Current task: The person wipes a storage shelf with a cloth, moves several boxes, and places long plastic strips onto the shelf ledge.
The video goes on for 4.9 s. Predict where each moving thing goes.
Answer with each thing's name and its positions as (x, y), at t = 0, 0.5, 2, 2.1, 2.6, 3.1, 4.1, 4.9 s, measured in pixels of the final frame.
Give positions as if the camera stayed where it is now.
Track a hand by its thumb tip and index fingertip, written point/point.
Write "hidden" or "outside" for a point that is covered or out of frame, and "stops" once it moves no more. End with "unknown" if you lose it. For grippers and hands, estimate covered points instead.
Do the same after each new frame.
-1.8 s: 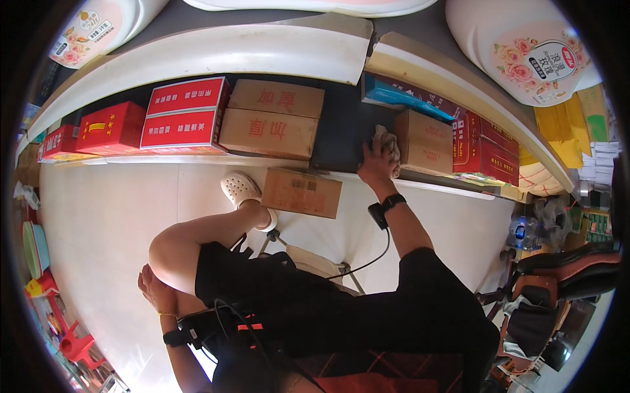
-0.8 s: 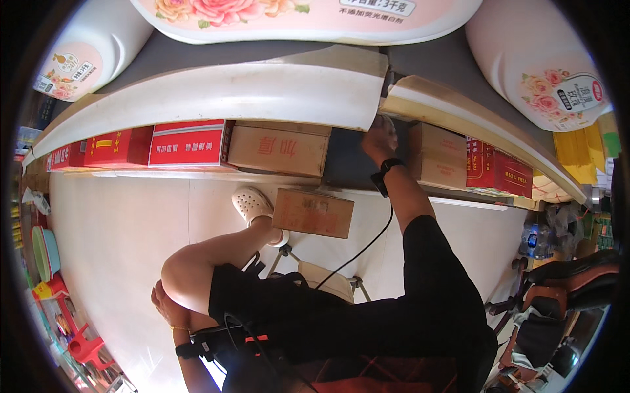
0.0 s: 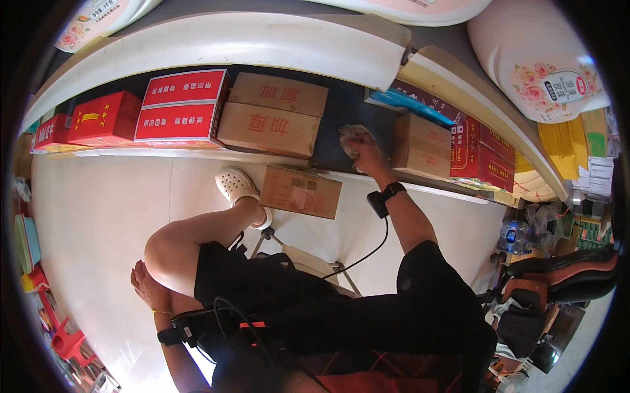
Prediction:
crumpled beige cloth: (354, 140) (371, 157) (359, 219) (359, 219) (359, 219) (359, 219) (359, 216) (374, 136)
small cardboard box with black lettering: (423, 146) (423, 146) (423, 146) (424, 146) (426, 140) (426, 145) (507, 169) (507, 169)
left hand: (160, 272)/(150, 263) (156, 274)/(151, 266) (154, 278)/(149, 269) (154, 277)/(149, 268) (151, 274)/(147, 267) (153, 277)/(148, 268) (161, 282)/(152, 270) (170, 283)/(163, 271)
right hand: (357, 158)/(350, 143) (375, 163)/(374, 152) (412, 152)/(423, 155) (427, 157)/(424, 157) (426, 148)/(428, 146) (446, 167)/(434, 163) (340, 226)/(351, 210) (361, 146)/(362, 125)

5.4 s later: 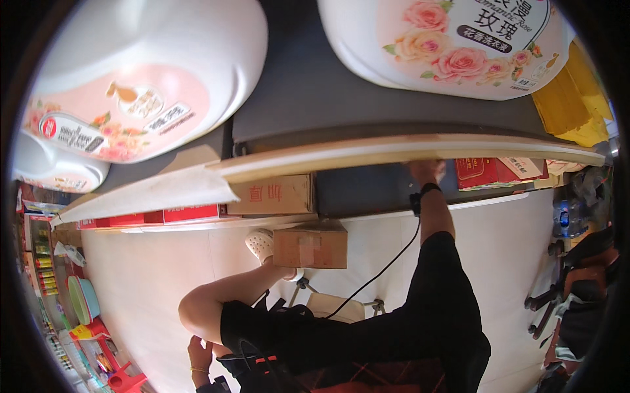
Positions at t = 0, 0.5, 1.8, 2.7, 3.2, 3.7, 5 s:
crumpled beige cloth: (395, 174) (412, 176) (446, 184) (384, 179) (384, 179) (384, 179) hidden
right hand: (413, 161)/(417, 152) (379, 158)/(388, 143) (431, 182)/(441, 172) (402, 205)/(416, 191) (419, 217)/(438, 217) (412, 205)/(422, 204) (432, 161)/(437, 156)

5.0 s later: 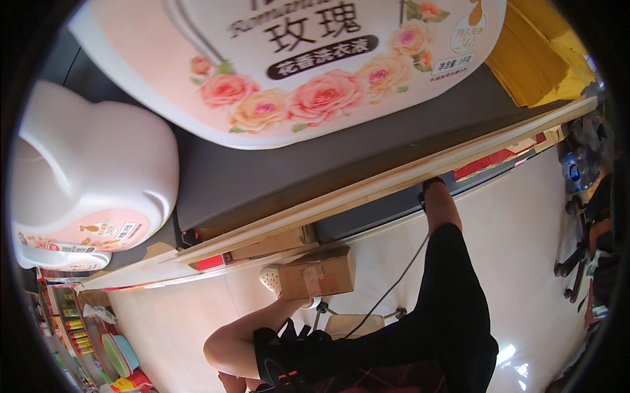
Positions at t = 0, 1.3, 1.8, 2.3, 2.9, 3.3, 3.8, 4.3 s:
crumpled beige cloth: hidden (432, 161) (423, 176) (419, 175) (490, 175) (480, 173) (419, 199) (430, 192)
left hand: (244, 373)/(233, 366) (236, 376)/(228, 373) (227, 381)/(225, 376) (272, 387)/(269, 378) outside/(275, 386) outside outside/(276, 392) outside
right hand: (423, 157)/(427, 150) (432, 174)/(438, 160) (411, 193)/(419, 179) (410, 198)/(417, 184) (492, 174)/(494, 177) (478, 169)/(478, 166) (430, 208)/(427, 199) (435, 202)/(424, 192)

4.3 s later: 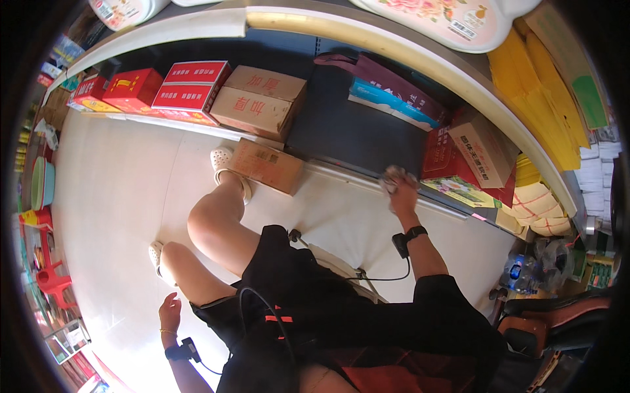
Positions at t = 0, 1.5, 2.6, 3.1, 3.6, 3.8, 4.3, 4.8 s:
crumpled beige cloth: (396, 183) (297, 136) (461, 220) (430, 220) (352, 219) (352, 220) (363, 230) (363, 230)
left hand: (177, 301)/(174, 294) (202, 328)/(198, 323) (185, 326)/(183, 321) (181, 318)/(178, 312) (184, 319)/(182, 314) (177, 309)/(176, 303) (172, 266)/(160, 248) (198, 256)/(183, 237)
right hand: (396, 188)/(393, 174) (305, 158)/(297, 149) (457, 219)/(463, 215) (432, 221)/(435, 213) (361, 223)/(358, 220) (363, 225)/(359, 221) (357, 194)/(358, 192) (275, 195)/(274, 152)

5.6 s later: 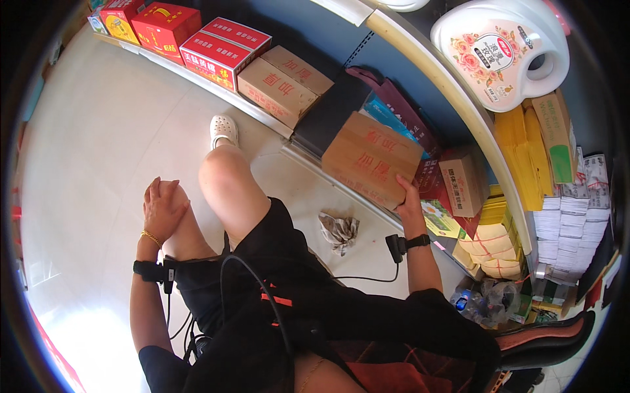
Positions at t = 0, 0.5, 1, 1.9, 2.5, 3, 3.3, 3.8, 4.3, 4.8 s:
large cardboard box with red print: (372, 160) (350, 133) (341, 129) (339, 125) (345, 126) stops
small cardboard box with black lettering: (464, 182) (464, 182) (464, 182) (464, 182) (467, 183) (465, 179) (469, 178) (421, 162) (392, 177) (394, 162)
right hand: (396, 178)/(403, 169) (370, 151)/(369, 147) (363, 146)/(361, 144) (361, 141)/(360, 139) (469, 198)/(458, 189) (474, 199)/(462, 194) (467, 193)/(470, 188) (438, 194)/(432, 188) (400, 201)/(395, 198) (398, 188)/(395, 186)

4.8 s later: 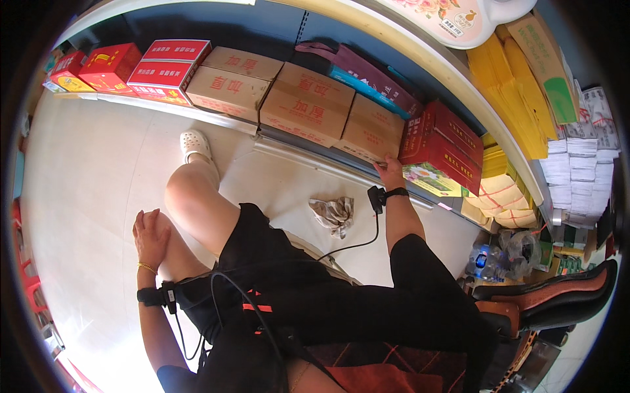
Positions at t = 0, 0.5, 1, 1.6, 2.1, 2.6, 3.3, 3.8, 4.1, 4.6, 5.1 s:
small cardboard box with black lettering: (371, 131) (371, 133) (369, 136) (373, 132) (369, 144) (369, 144) (369, 144) (369, 144) (369, 144) hidden hidden
left hand: (164, 231)/(156, 212) (165, 231)/(155, 212) (165, 230)/(155, 211) (165, 228)/(157, 209) (144, 244)/(134, 228) unknown
right hand: (387, 155)/(384, 153) (388, 158)/(386, 157) (390, 163)/(389, 160) (388, 158)/(387, 157) (350, 198)/(350, 199) (334, 189)/(335, 185) (319, 203)/(323, 199) (315, 202)/(321, 202) (317, 202)/(322, 201) (320, 199)/(323, 197) (306, 196)/(308, 196)

